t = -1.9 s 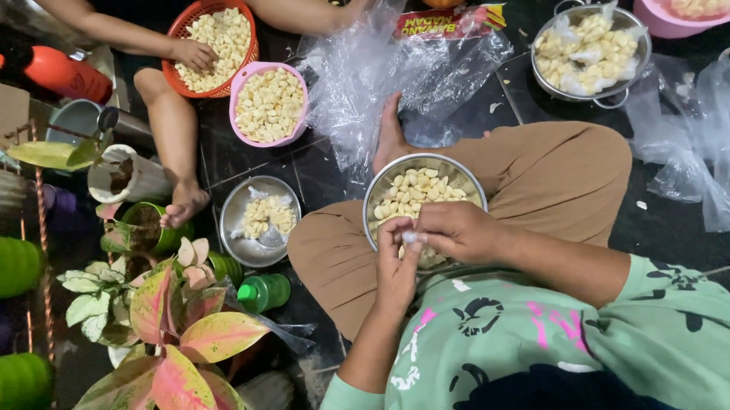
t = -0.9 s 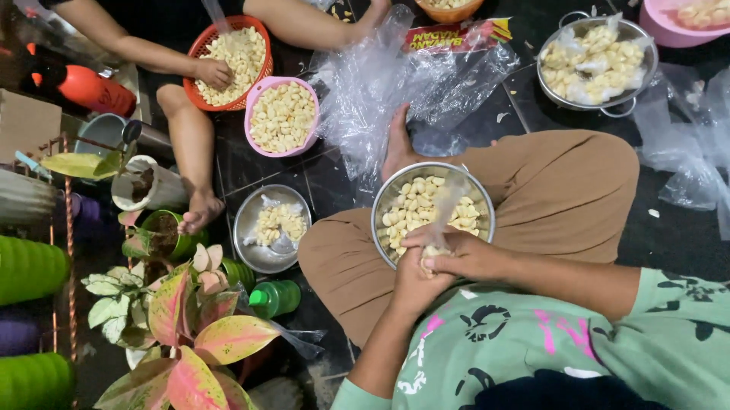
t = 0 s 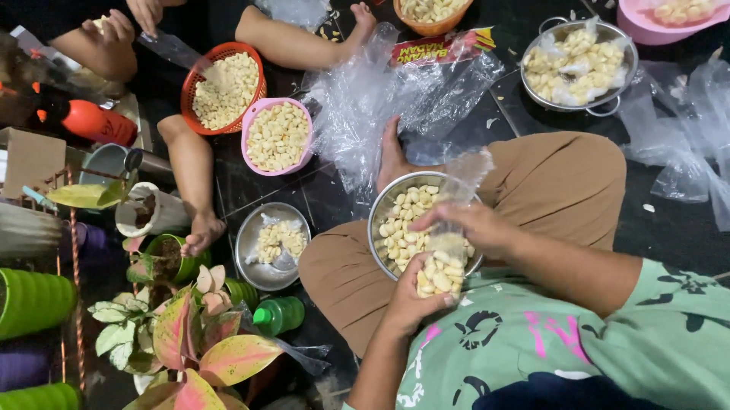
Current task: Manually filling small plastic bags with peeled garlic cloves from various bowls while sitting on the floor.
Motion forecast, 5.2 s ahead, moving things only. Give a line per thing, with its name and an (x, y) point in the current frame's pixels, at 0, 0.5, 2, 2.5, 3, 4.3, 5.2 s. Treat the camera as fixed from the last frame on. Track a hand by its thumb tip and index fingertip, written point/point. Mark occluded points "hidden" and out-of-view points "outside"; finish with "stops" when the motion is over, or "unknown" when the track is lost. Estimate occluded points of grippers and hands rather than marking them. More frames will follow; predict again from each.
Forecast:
small clear plastic bag: (449, 241) (410, 229) (382, 234) (400, 73) (410, 56) hidden hidden
left hand: (453, 302)/(439, 258) (372, 272)/(349, 249) (340, 234)/(339, 236) (345, 214)/(343, 207) (341, 208)/(340, 205) (340, 214)/(339, 209) (409, 224)/(382, 188)
right hand: (436, 223)/(419, 242) (478, 150)/(464, 160) (401, 242)/(383, 211) (419, 76)/(418, 74) (436, 56)/(429, 48) (543, 79)/(544, 59) (397, 204)/(395, 203)

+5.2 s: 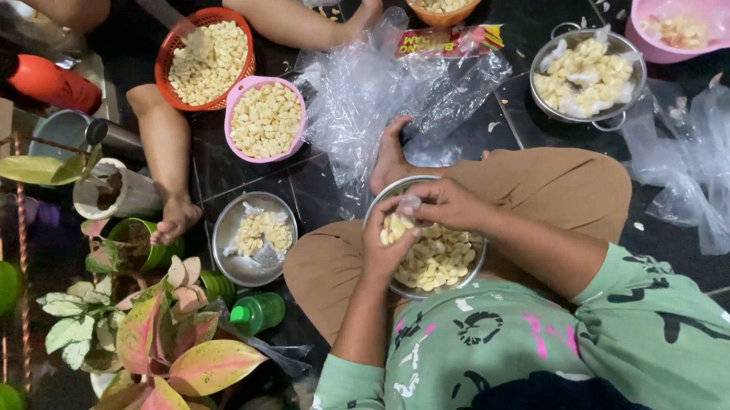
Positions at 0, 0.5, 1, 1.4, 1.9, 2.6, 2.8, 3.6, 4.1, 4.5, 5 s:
small clear plastic bag: (398, 222) (411, 232) (443, 236) (450, 248) (422, 267) (423, 263) (424, 256) (424, 236) (457, 89) (435, 109) hidden
left hand: (423, 236)/(394, 195) (415, 272)/(396, 243) (437, 277)/(420, 250) (415, 299)/(408, 266) (397, 296)/(376, 259) (405, 264)/(398, 245) (402, 256)/(402, 247) (391, 256)/(391, 247) (461, 274)/(471, 260) (433, 246)/(443, 222) (377, 224)/(378, 200)
right hand: (410, 215)/(409, 213) (491, 175)/(460, 147) (449, 198)/(430, 205) (529, 150)/(510, 163) (480, 224)/(473, 202) (450, 242)/(445, 239) (446, 237)/(443, 234) (431, 235)/(420, 228) (476, 98)/(468, 86) (456, 106)/(451, 100) (456, 92)/(426, 68)

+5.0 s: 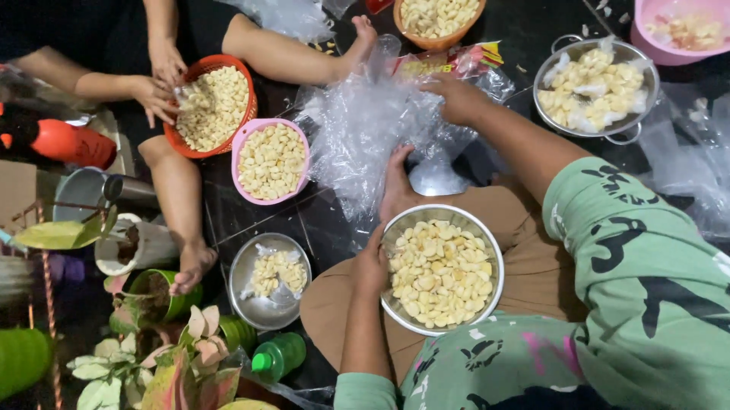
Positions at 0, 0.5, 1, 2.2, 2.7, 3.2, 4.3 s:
small clear plastic bag: hidden hidden hidden (442, 295) (434, 278) (466, 282) (464, 262)
left hand: (383, 250)/(382, 225) (376, 255)/(378, 229) (371, 255)/(371, 231) (454, 312)/(447, 289) (432, 298)/(431, 293) (456, 307)/(470, 305) (427, 311)/(433, 282)
right hand: (454, 110)/(422, 89) (597, 81)/(627, 50) (589, 66)/(607, 54) (443, 244)/(430, 216) (441, 297)/(425, 279) (511, 208)/(467, 194) (545, 236)/(488, 208)

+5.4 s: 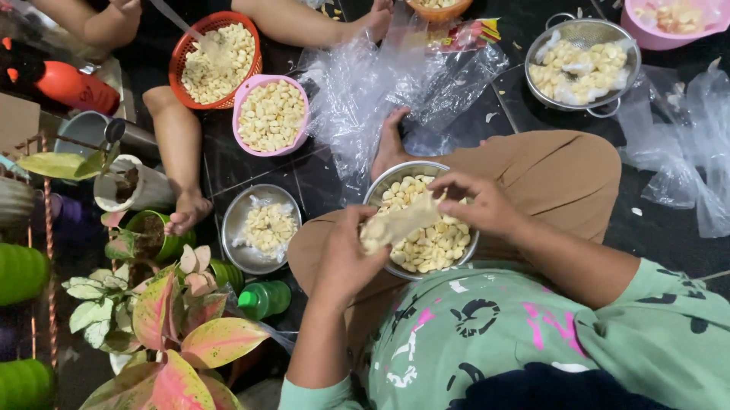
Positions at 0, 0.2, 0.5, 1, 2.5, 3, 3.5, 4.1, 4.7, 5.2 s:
small clear plastic bag: (399, 223) (403, 229) (406, 224) (412, 226) (414, 217) (418, 111) hidden hidden hidden hidden
small clear plastic bag: hidden hidden hidden hidden hidden hidden hidden hidden (528, 42) (391, 182)
left hand: (386, 251)/(369, 210) (409, 247)/(398, 213) (398, 236)/(384, 224) (406, 245)/(381, 207) (344, 332)/(336, 268) unknown
right hand: (442, 196)/(437, 182) (413, 229)/(405, 213) (425, 212)/(421, 212) (426, 208)/(420, 207) (426, 216)/(419, 216) (429, 79)/(430, 83) (496, 60)/(502, 55) (534, 60)/(549, 49) (532, 39)/(537, 34) (400, 170)/(393, 160)

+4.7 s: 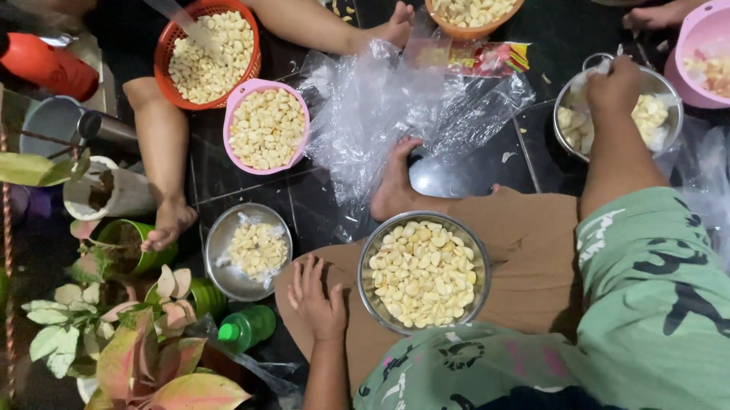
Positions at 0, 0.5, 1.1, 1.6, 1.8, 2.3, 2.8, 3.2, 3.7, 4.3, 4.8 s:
small clear plastic bag: (593, 80) (429, 263) (432, 378) outside (420, 367) (456, 309) (444, 296) (451, 308) (410, 344) (426, 350) (457, 350)
left hand: (342, 284)/(322, 262) (439, 303)/(406, 261) (416, 386)/(419, 378) outside (414, 403)/(406, 389) (453, 347)/(437, 324) (445, 356)/(419, 315) (414, 368)/(393, 329) (380, 364)/(368, 330) (444, 363)/(421, 324) (419, 336)/(416, 317)
right hand: (599, 77)/(606, 73) (440, 246)/(433, 232) (451, 377)/(449, 365) (440, 393)/(415, 346) (441, 357)/(428, 348) (459, 305)/(473, 321) (444, 361)/(430, 334) (536, 227)/(524, 226) (499, 304)/(502, 263) (453, 376)/(437, 335) (478, 344)/(479, 345)

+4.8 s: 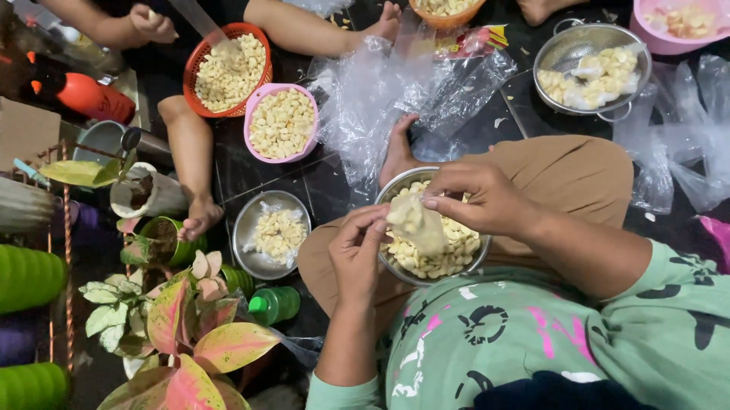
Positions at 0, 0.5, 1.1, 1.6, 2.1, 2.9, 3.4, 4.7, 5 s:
small clear plastic bag: (415, 221) (414, 208) (440, 69) (431, 55) hidden hidden hidden hidden hidden
small clear plastic bag: hidden hidden hidden hidden hidden hidden (584, 30) (438, 224) (435, 231)
left hand: (387, 221)/(384, 209) (381, 217)/(377, 210) (435, 237)/(442, 221) (420, 252)/(433, 237) (366, 216)/(364, 196) (370, 210)/(366, 186) (368, 215)/(366, 190) (402, 223)/(408, 221) (314, 226)/(315, 227)
right hand: (426, 202)/(428, 205) (421, 214)/(410, 199) (460, 72)/(453, 59) (443, 84)/(432, 61) (569, 71)/(589, 45) (600, 89)/(626, 65) (582, 48)/(604, 25) (440, 220)/(427, 206) (455, 225)/(442, 208)

